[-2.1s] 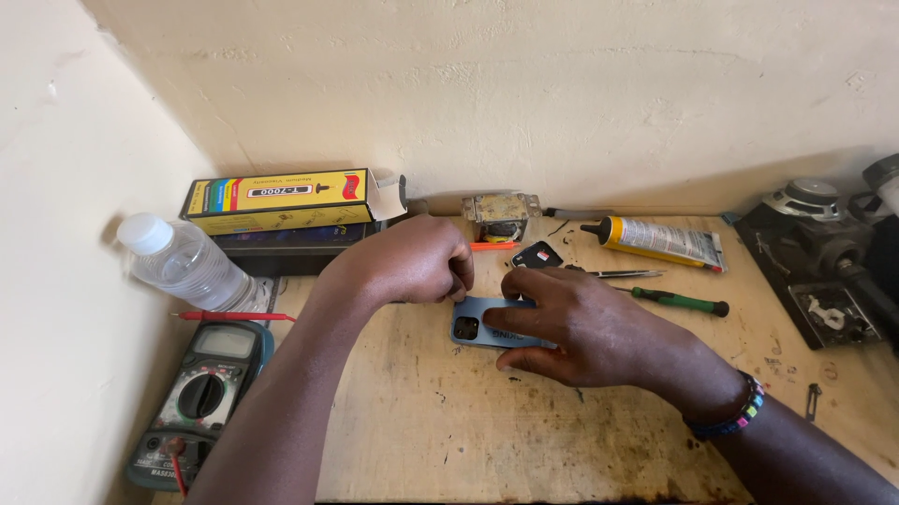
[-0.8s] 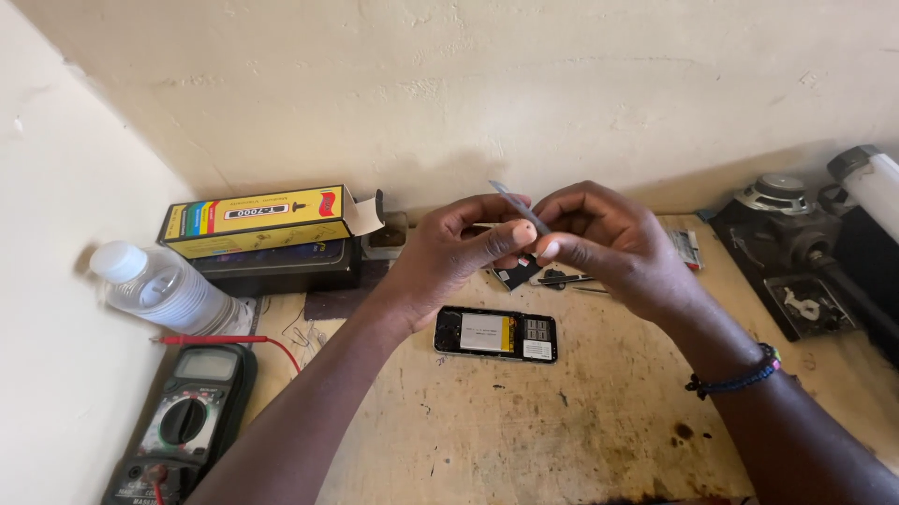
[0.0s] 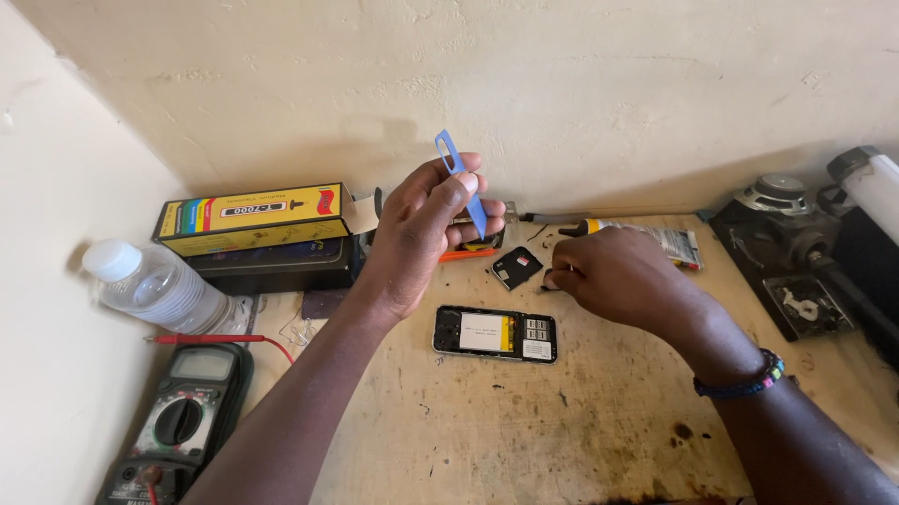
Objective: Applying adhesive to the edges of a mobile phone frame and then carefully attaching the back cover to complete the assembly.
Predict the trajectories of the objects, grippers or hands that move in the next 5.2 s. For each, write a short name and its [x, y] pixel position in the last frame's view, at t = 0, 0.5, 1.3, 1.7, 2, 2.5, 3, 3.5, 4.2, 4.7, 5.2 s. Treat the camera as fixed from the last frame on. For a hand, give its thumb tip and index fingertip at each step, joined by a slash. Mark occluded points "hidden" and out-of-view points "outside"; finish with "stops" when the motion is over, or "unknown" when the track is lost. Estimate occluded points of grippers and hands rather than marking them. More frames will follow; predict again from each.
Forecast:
blue phone back cover: [462, 184] [463, 187] [465, 189] [473, 214] [482, 225] [476, 219] [461, 213] [454, 209] stops
small camera lens module: [551, 281] [552, 287] [545, 263] [540, 249] [528, 254] [524, 247] [512, 247] [491, 261] [440, 339] stops
left hand: [471, 177]/[482, 162] [472, 182]/[483, 164] [473, 183]/[486, 168] [495, 236]/[514, 226] [517, 243]/[522, 237] [516, 244]/[517, 239] [505, 241]/[504, 241] [486, 231]/[490, 244] [467, 227]/[474, 242] stops
right hand: [558, 272]/[572, 279] [554, 273]/[571, 279] [547, 291]/[558, 284] [549, 245]/[550, 245] [542, 251]/[537, 241] [538, 250]/[527, 241] [514, 265]/[513, 231] [499, 277]/[490, 261] [444, 344]/[440, 339] [447, 342]/[440, 338] [474, 329]/[441, 347]

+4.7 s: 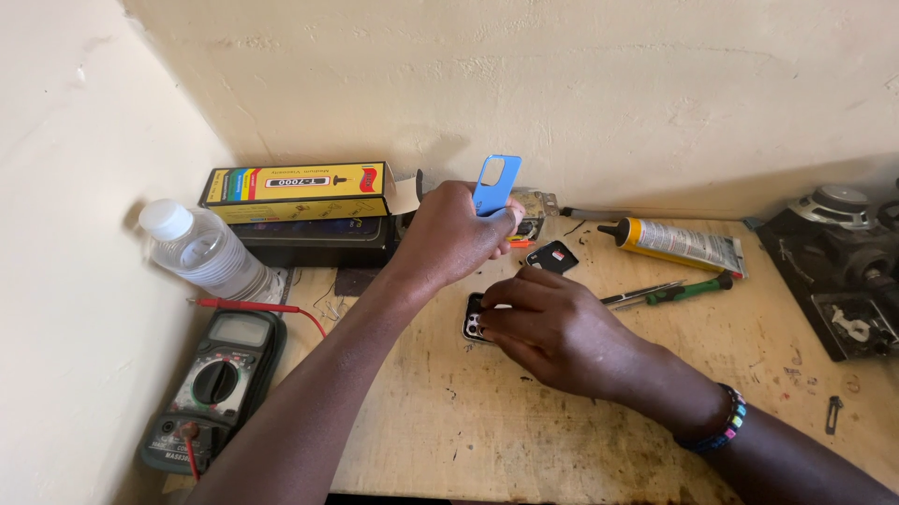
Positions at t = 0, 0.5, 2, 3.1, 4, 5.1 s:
blue phone back cover: [493, 194] [495, 193] [519, 197] [511, 273] [482, 233] [470, 185]
silver and yellow glue tube: [678, 244] [678, 244] [678, 244] [678, 244] [668, 235] [584, 197]
left hand: [511, 216]/[516, 229] [513, 216]/[518, 225] [563, 221]/[559, 200] [506, 169]/[512, 183] [496, 166]/[514, 160] [518, 166]/[521, 156]
right hand: [482, 328]/[475, 324] [510, 318]/[476, 332] [535, 258]/[546, 216] [541, 304]/[521, 267] [654, 251]/[629, 208] [620, 176]/[639, 156]

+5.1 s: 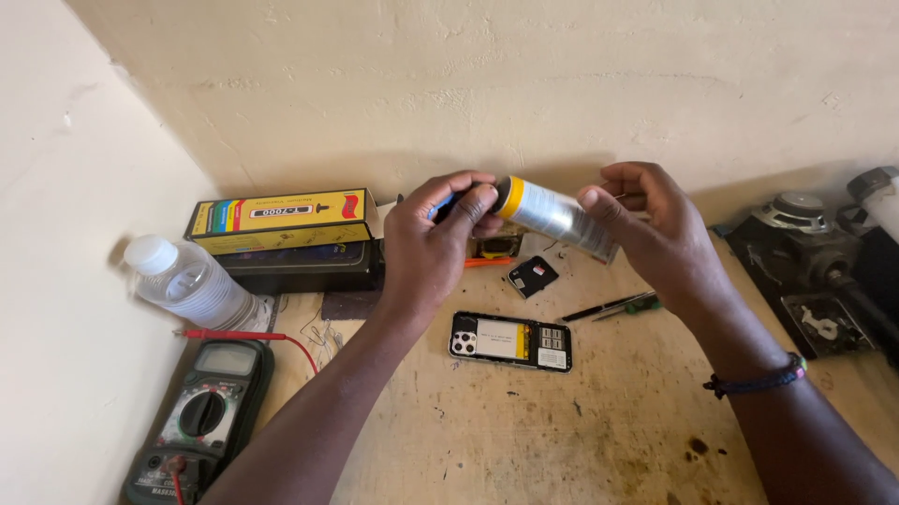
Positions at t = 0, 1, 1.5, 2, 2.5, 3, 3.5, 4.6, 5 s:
blue phone back cover: [444, 209] [477, 227] [483, 232] hidden hidden hidden hidden hidden hidden
silver and yellow glue tube: [552, 216] [602, 196] [604, 198] [549, 247] [529, 265] [529, 265] [534, 264] [539, 263] [524, 266]
left hand: [487, 190]/[491, 180] [525, 212]/[520, 215] [521, 215]/[523, 231] [450, 159]/[471, 193] stops
right hand: [585, 195]/[603, 175] [602, 180]/[594, 192] [605, 176]/[599, 193] [531, 249]/[526, 244] [504, 282]/[501, 267] [507, 285]/[504, 266] [509, 283]/[507, 266] [515, 281]/[511, 267] [500, 286]/[496, 272]

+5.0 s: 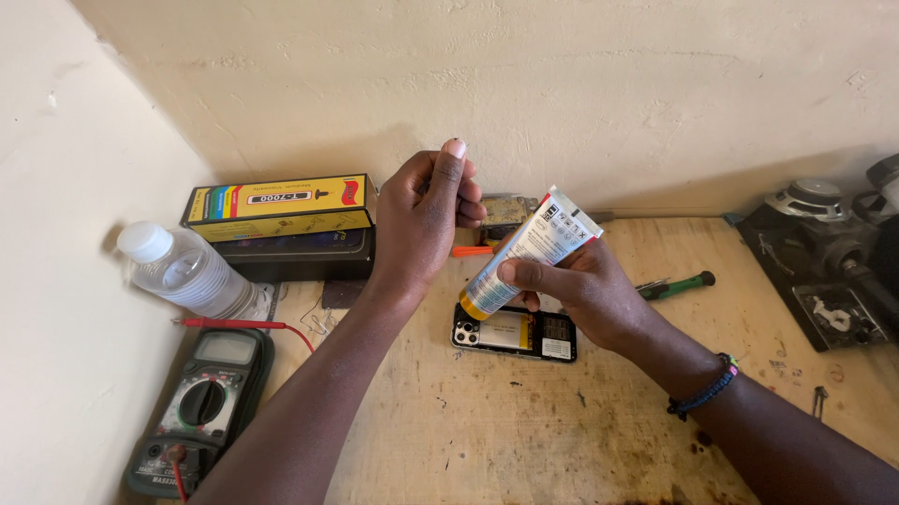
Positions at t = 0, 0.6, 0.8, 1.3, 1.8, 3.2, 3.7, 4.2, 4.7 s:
silver and yellow glue tube: [528, 254] [537, 246] [531, 248] [547, 242] [535, 245] [554, 233] [540, 250] [548, 250] [618, 198]
left hand: [453, 141]/[474, 172] [454, 142]/[475, 172] [454, 141]/[474, 172] [452, 142]/[473, 171] [454, 141]/[474, 172] [453, 140]/[473, 170] [454, 141]/[473, 172] [453, 142]/[473, 171] [527, 210]/[526, 192]
right hand: [504, 275]/[500, 259] [511, 263]/[509, 253] [507, 265]/[506, 255] [518, 257]/[517, 249] [511, 258]/[509, 252] [528, 242]/[525, 239] [518, 257]/[513, 257] [522, 263]/[521, 259] [648, 150]/[616, 179]

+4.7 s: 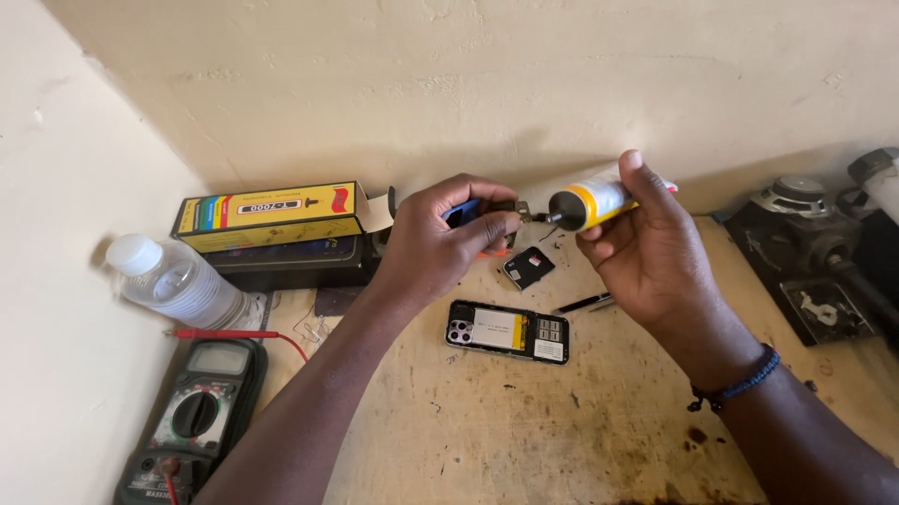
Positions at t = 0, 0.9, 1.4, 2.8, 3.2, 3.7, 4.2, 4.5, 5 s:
blue phone back cover: [461, 213] [464, 218] [465, 220] [465, 222] [456, 211] [446, 223] [465, 227] [469, 227] [469, 239]
silver and yellow glue tube: [604, 201] [611, 191] [613, 191] [638, 194] [596, 201] [569, 209] [584, 211] [586, 214] [598, 209]
left hand: [514, 215]/[513, 197] [518, 223]/[519, 205] [518, 223]/[519, 203] [509, 206]/[520, 214] [499, 202]/[511, 210] [484, 197]/[489, 190] [510, 198]/[509, 185] [512, 200]/[513, 201] [524, 206]/[518, 194]
right hand: [631, 153]/[602, 182] [619, 160]/[613, 184] [616, 162]/[612, 185] [674, 165]/[669, 180] [636, 199]/[632, 189] [570, 252]/[576, 191] [586, 242]/[582, 192] [589, 243]/[577, 191] [605, 245]/[584, 189]

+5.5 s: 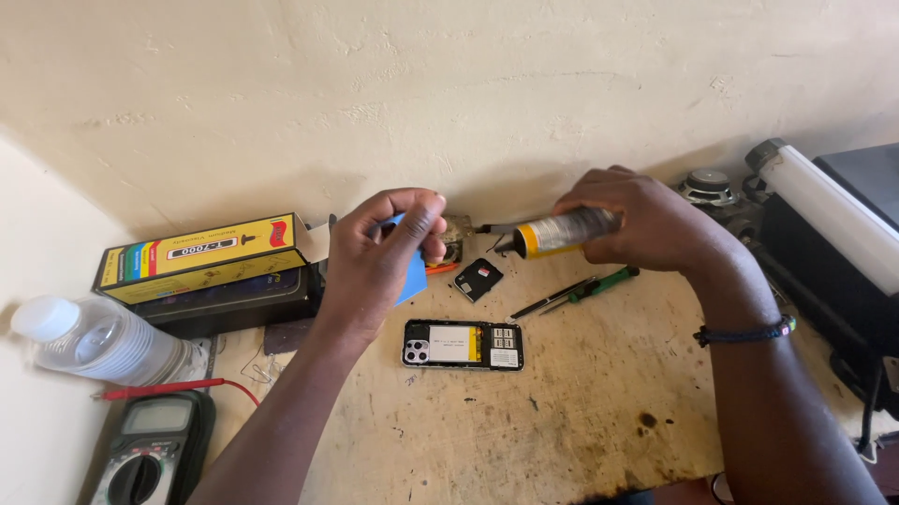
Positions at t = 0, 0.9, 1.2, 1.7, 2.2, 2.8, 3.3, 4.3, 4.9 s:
blue phone back cover: [409, 262] [428, 265] [429, 280] [441, 339] stops
left hand: [438, 198]/[440, 202] [380, 201]/[416, 210] [332, 181]/[381, 207] [310, 173]/[383, 208] [315, 172]/[387, 210] [414, 210]/[429, 237] [392, 315]/[417, 315] [409, 341]/[419, 328] [413, 353]/[420, 327]
right hand: [590, 247]/[557, 211] [430, 317]/[427, 250] [445, 322]/[424, 269] [458, 364]/[442, 342] [454, 374]/[439, 348] [456, 376]/[439, 349] stops

